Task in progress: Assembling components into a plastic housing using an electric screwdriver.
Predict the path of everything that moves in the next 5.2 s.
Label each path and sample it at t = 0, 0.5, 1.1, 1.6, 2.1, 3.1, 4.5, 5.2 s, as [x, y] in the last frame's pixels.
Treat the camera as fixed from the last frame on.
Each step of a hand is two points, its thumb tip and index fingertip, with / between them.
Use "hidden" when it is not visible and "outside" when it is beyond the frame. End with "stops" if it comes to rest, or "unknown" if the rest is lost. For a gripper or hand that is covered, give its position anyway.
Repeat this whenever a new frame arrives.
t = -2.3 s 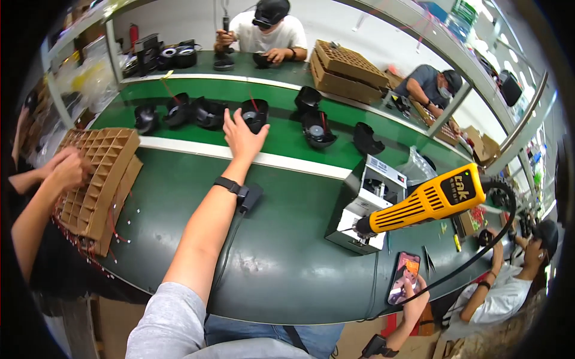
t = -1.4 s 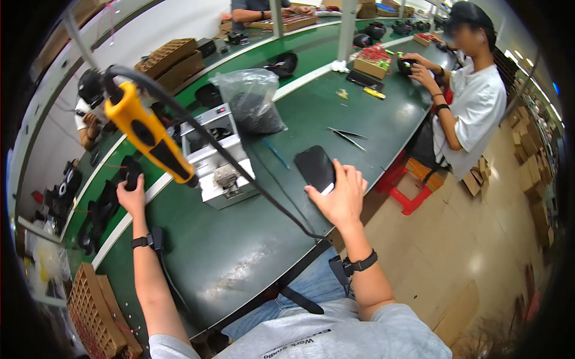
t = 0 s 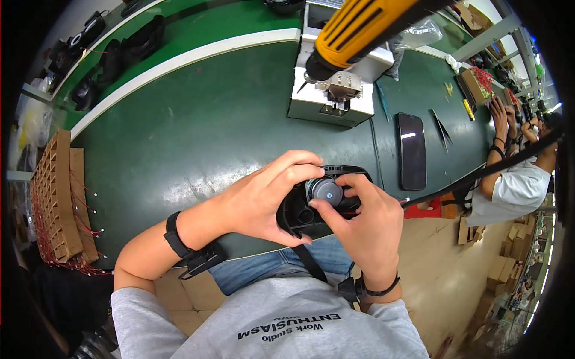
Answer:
yellow electric screwdriver: [368, 22] [368, 22] [368, 22] [423, 17] [477, 225] [459, 229] [472, 39] [492, 149]
left hand: [307, 236]/[325, 176] [306, 232]/[325, 173] [306, 226]/[316, 201] [312, 218]/[320, 204] [314, 227]/[324, 202] [313, 227]/[323, 203] [315, 221]/[321, 207] [319, 221]/[329, 206]
right hand: [323, 200]/[342, 183] [320, 199]/[338, 181] [384, 175]/[394, 156] outside [404, 214]/[442, 169] [383, 212]/[412, 174] outside [514, 123]/[493, 36]

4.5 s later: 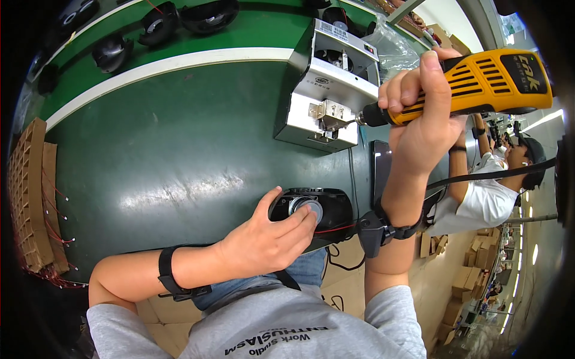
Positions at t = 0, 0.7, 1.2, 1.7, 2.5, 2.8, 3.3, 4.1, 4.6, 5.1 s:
yellow electric screwdriver: [458, 88] [462, 184] [417, 213] [410, 213] [456, 190] [457, 101] [462, 187] [424, 220] [418, 223] [414, 206]
black plastic housing with speaker: [311, 215] [317, 214] [317, 214] [317, 213] [314, 211] [309, 198] stops
left hand: [297, 239]/[303, 226] [300, 240]/[310, 225] [302, 244]/[308, 228] [301, 249]/[309, 227] [298, 238]/[307, 219] [294, 219]/[304, 207] [292, 222]/[303, 209] [291, 228]/[302, 213] [291, 227]/[302, 213] [290, 223]/[301, 212]
right hand: [429, 56]/[433, 46] [486, 176]/[487, 116] [388, 209]/[409, 163] [375, 208]/[394, 156] [427, 174]/[450, 114] [421, 66]/[429, 55] [481, 172]/[482, 116] [397, 215]/[416, 170] [386, 228]/[419, 183] [383, 215]/[403, 190]

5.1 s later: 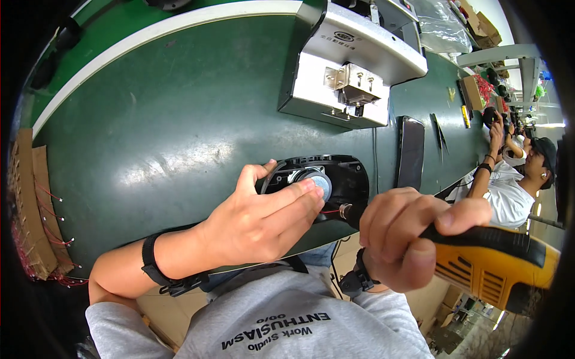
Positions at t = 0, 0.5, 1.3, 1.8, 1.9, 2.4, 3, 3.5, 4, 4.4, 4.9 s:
yellow electric screwdriver: [458, 253] [507, 217] [408, 138] [419, 154] [418, 152] [460, 92] outside stops
black plastic housing with speaker: [316, 187] [268, 172] [109, 23] [129, 10] stops
black plastic housing with speaker: hidden hidden hidden [47, 66] [48, 63] hidden [275, 210] [325, 241] [316, 209] [312, 207] [314, 203]
left hand: [297, 216]/[310, 205] [248, 221]/[263, 196] [111, 32]/[97, 20] [72, 54]/[60, 54] [74, 53]/[62, 54] [59, 93]/[43, 97] [269, 234]/[269, 213] [281, 237]/[288, 167] [294, 232]/[307, 176] [292, 230]/[306, 178] [284, 229]/[306, 205]
right hand: [418, 262]/[449, 225] [494, 246]/[513, 161] [352, 140]/[385, 94] [363, 149]/[393, 104] [365, 148]/[393, 103] [379, 133]/[409, 89] [285, 210]/[307, 156] [353, 184]/[370, 168] [300, 211]/[323, 189] [301, 211]/[321, 190] [335, 215]/[350, 185]

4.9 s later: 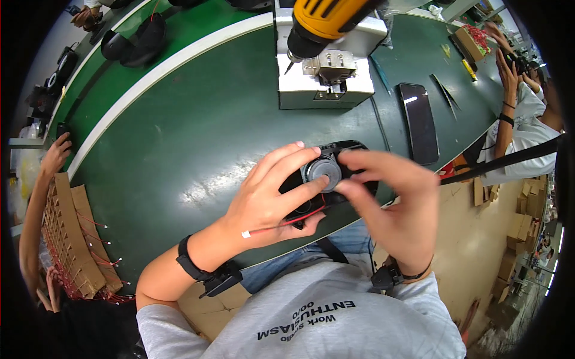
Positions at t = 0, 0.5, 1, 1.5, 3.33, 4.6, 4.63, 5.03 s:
yellow electric screwdriver: [328, 18] [426, 42] [469, 194] [466, 210] [472, 200] [465, 12] [466, 12] [506, 148]
left hand: [311, 212]/[323, 184] [312, 207]/[328, 188] [308, 207]/[324, 189] [310, 207]/[328, 188] [309, 210]/[330, 191] [319, 207]/[327, 187] [319, 207]/[328, 188] [323, 207]/[332, 188]
right hand: [346, 185]/[350, 152] [517, 62]/outside [405, 177]/[427, 132] [392, 194]/[424, 144] [403, 185]/[429, 136] outside outside unknown

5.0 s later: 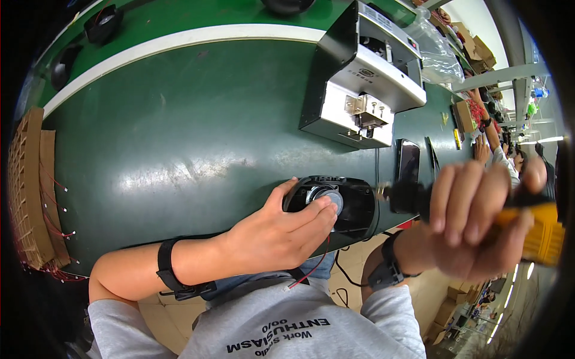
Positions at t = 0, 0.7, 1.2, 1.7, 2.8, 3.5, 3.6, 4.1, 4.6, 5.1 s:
yellow electric screwdriver: [490, 220] [458, 218] [492, 182] [476, 79] [476, 79] [476, 79] [476, 79] [488, 193] [476, 241] [458, 223]
left hand: [311, 232]/[325, 216] [312, 237]/[325, 219] [311, 228]/[326, 212] [308, 226]/[336, 214] [299, 229]/[326, 195] [298, 231]/[321, 214] [302, 231]/[316, 220] [311, 229]/[323, 218] [314, 233]/[323, 218] [314, 239]/[325, 215]
right hand: [525, 220]/[533, 157] [446, 223]/[459, 159] [510, 200]/[513, 102] [337, 212]/[350, 202] [318, 209]/[333, 191] [339, 216]/[352, 191] [384, 200]/[409, 167] [522, 206]/[528, 138] [498, 275]/[521, 215] [449, 237]/[471, 185]

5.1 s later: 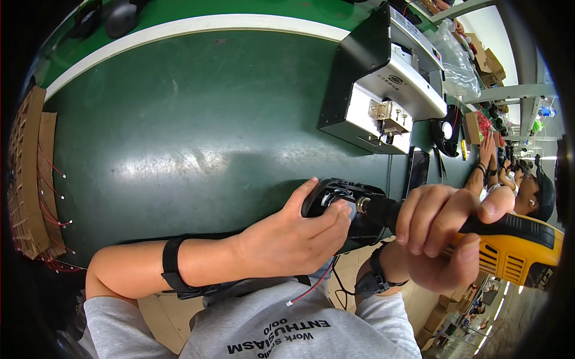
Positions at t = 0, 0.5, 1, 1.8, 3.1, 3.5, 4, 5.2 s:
yellow electric screwdriver: [472, 237] [465, 236] [460, 241] [463, 234] [484, 248] [467, 252] [464, 249] [461, 248]
black plastic housing with speaker: [344, 209] [344, 210] [341, 208] [341, 206] [331, 191] stops
left hand: [324, 241]/[338, 218] [325, 242]/[338, 218] [322, 244]/[334, 219] [323, 243]/[332, 222] [315, 218]/[330, 205] [312, 219]/[330, 207] [318, 218]/[327, 207] [313, 221]/[331, 206]
right hand: [470, 252]/[493, 205] [460, 246]/[481, 200] [445, 252]/[464, 203] [424, 232]/[442, 200] [508, 263]/[525, 216] [470, 255]/[483, 213] [461, 255]/[477, 216] [461, 249]/[476, 210]

